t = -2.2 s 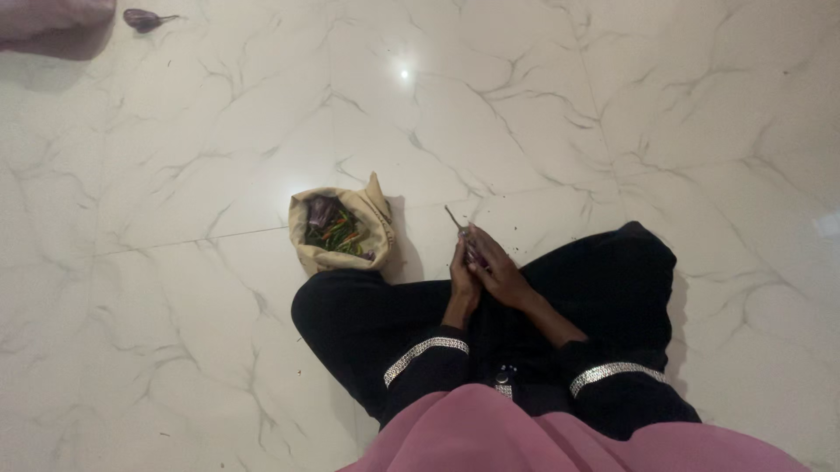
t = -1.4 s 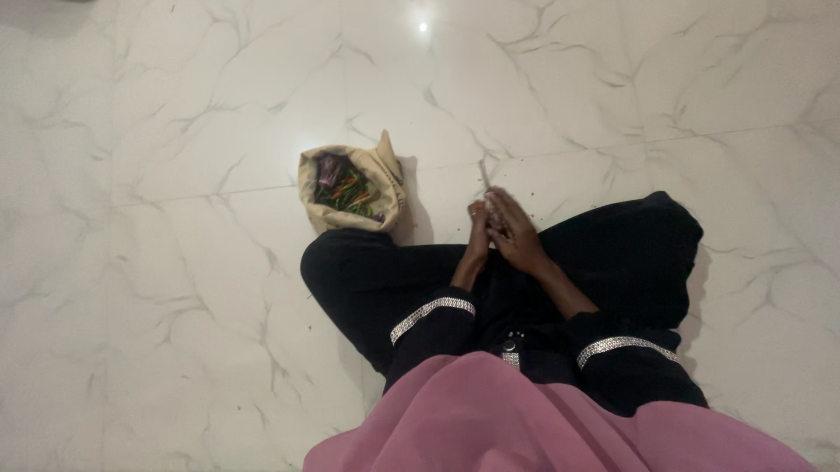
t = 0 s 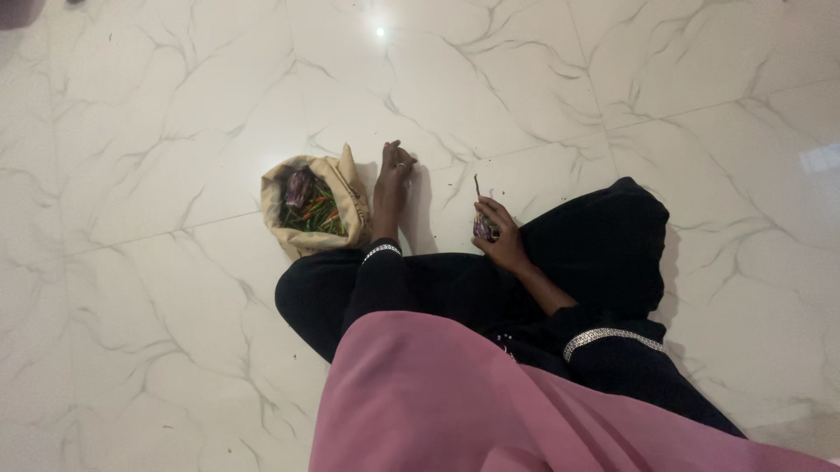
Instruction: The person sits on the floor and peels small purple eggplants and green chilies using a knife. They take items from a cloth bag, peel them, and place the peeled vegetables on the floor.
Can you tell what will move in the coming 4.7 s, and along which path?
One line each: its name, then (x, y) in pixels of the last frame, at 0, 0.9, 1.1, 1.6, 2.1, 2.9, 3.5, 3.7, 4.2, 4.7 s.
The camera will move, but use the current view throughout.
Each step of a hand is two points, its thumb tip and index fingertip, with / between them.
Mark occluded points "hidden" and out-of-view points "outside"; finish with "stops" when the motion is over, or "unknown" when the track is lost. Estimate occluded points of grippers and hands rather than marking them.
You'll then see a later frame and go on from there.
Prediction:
striped purple eggplant with long stem: (484, 226) (448, 211) (467, 221) (466, 219) (461, 217) (455, 214) (439, 213) (460, 212) stops
small green checkered cloth: hidden (457, 232) (478, 233) (477, 231) (476, 229) (473, 233) (467, 230) (478, 226) stops
left hand: (404, 173)/(412, 155) (437, 207)/(449, 201) (453, 209)/(467, 212) (451, 206)/(467, 205) (452, 205)/(454, 198) (446, 201)/(447, 204) (430, 204)/(439, 203) (449, 203)/(459, 208) (446, 199)/(450, 200) (449, 201)/(450, 200)
right hand: (474, 241)/(475, 204) (473, 234)/(444, 203) (464, 231)/(463, 186) (472, 222)/(470, 184) (468, 224)/(465, 188) (474, 229)/(462, 195) (466, 236)/(453, 201) (469, 226)/(470, 194) (470, 227)/(461, 192) (464, 239)/(461, 200)

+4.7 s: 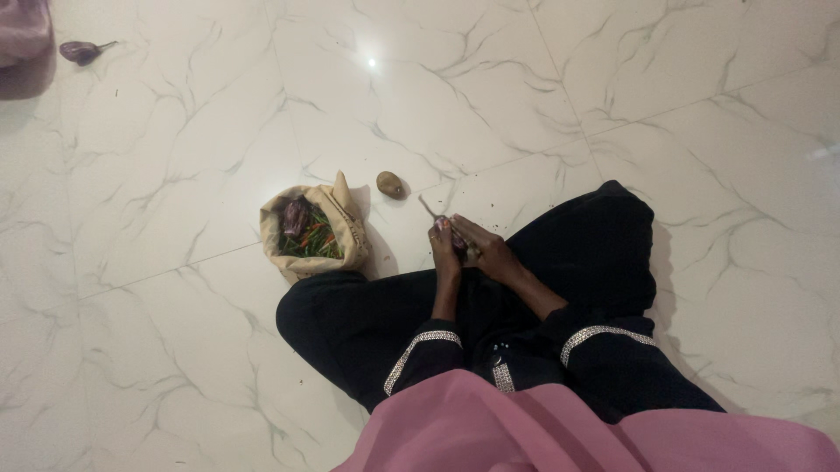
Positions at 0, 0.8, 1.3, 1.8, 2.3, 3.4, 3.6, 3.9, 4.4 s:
striped purple eggplant with long stem: (451, 236) (449, 238) (464, 242) (461, 242) (460, 238) (448, 232) (467, 236) (447, 230) (470, 243)
left hand: (444, 223)/(446, 221) (442, 223)/(441, 224) (457, 226)/(458, 227) (445, 227)/(456, 232) (446, 224)/(453, 229) (448, 224)/(445, 224) (464, 229)/(464, 225) (443, 224)/(436, 224) (469, 232)/(465, 231)
right hand: (461, 259)/(454, 221) (469, 249)/(458, 221) (471, 245)/(460, 217) (469, 247)/(463, 218) (476, 246)/(462, 217) (477, 248)/(457, 217) (470, 241)/(470, 207) (467, 252)/(461, 215) (476, 245)/(469, 214)

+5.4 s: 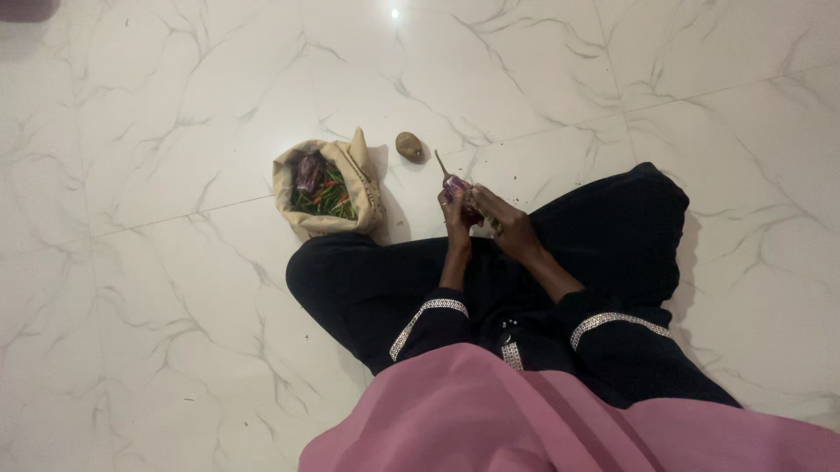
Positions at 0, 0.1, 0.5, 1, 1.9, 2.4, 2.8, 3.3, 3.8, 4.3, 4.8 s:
striped purple eggplant with long stem: (459, 195) (473, 202) (462, 199) (463, 207) (472, 209) (473, 207) (471, 202) (461, 198) (486, 212) (509, 212) (527, 163)
small green checkered cloth: (486, 218) (494, 220) (487, 221) (481, 218) (489, 224) (488, 223) (489, 224) (486, 215) (489, 200) (497, 204) (543, 161)
left hand: (456, 192)/(459, 187) (469, 193)/(469, 189) (459, 192)/(460, 190) (454, 195)/(458, 194) (460, 197)/(460, 192) (474, 201)/(464, 197) (480, 202)/(463, 197) (476, 200)/(453, 191) (497, 215)/(483, 189) (503, 225)/(497, 209) (495, 202)/(484, 184)
right hand: (489, 214)/(475, 187) (490, 212)/(482, 185) (488, 220)/(473, 191) (484, 221)/(466, 194) (482, 220)/(479, 188) (479, 220)/(477, 189) (487, 222)/(481, 187) (492, 203)/(477, 203) (514, 190)/(481, 197) (533, 186)/(494, 196) (526, 163)/(533, 153)

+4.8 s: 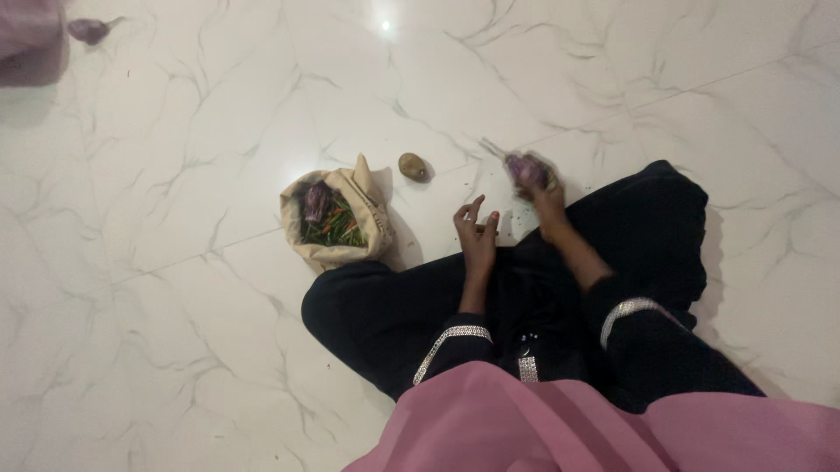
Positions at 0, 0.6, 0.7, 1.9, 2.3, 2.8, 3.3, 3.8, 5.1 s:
striped purple eggplant with long stem: (525, 172) (554, 116) stops
small green checkered cloth: (542, 168) (573, 105) (572, 103) (577, 112) (526, 141) (438, 204) (442, 211) (444, 213) (477, 225)
green chili: hidden hidden hidden hidden (388, 180) (433, 210) (435, 211) (439, 212) (474, 205)
left hand: (497, 213)/(485, 196) (441, 190)/(432, 176) (358, 177)/(354, 162) (318, 188)/(307, 183) (374, 183)/(366, 172) (434, 197)/(428, 188) (432, 198)/(426, 189) (432, 199)/(428, 189) (466, 213)/(461, 194)
right hand: (525, 171)/(531, 160) (551, 131)/(575, 97) (551, 120)/(576, 93) (572, 112)/(579, 98) (529, 156)/(523, 135) (465, 225)/(441, 208) (470, 229)/(443, 213) (475, 232)/(446, 211) (484, 205)/(469, 208)

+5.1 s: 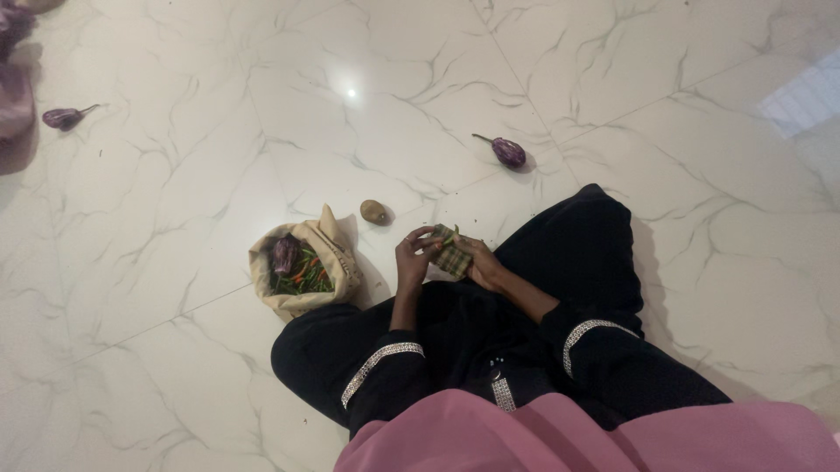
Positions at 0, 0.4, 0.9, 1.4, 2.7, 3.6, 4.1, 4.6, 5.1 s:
small green checkered cloth: (453, 256) (457, 253) (455, 255) (452, 258) (461, 258) (441, 251) stops
green chili: (448, 237) (451, 240) (445, 245) (444, 246) (446, 246) (433, 246) stops
left hand: (440, 244)/(434, 228) (441, 244)/(430, 222) (442, 246)/(431, 229) (439, 245)/(433, 228) (436, 237)/(444, 239) (430, 239)/(433, 239) (423, 239)/(431, 242) (418, 236)/(426, 239) (430, 238)/(438, 241)
right hand: (457, 236)/(444, 241) (449, 246)/(451, 248) (450, 247)/(447, 248) (451, 250)/(444, 247) (451, 246)/(455, 249) (458, 253)/(437, 242) (450, 252)/(434, 242) (453, 251)/(434, 244) (455, 260)/(438, 243)

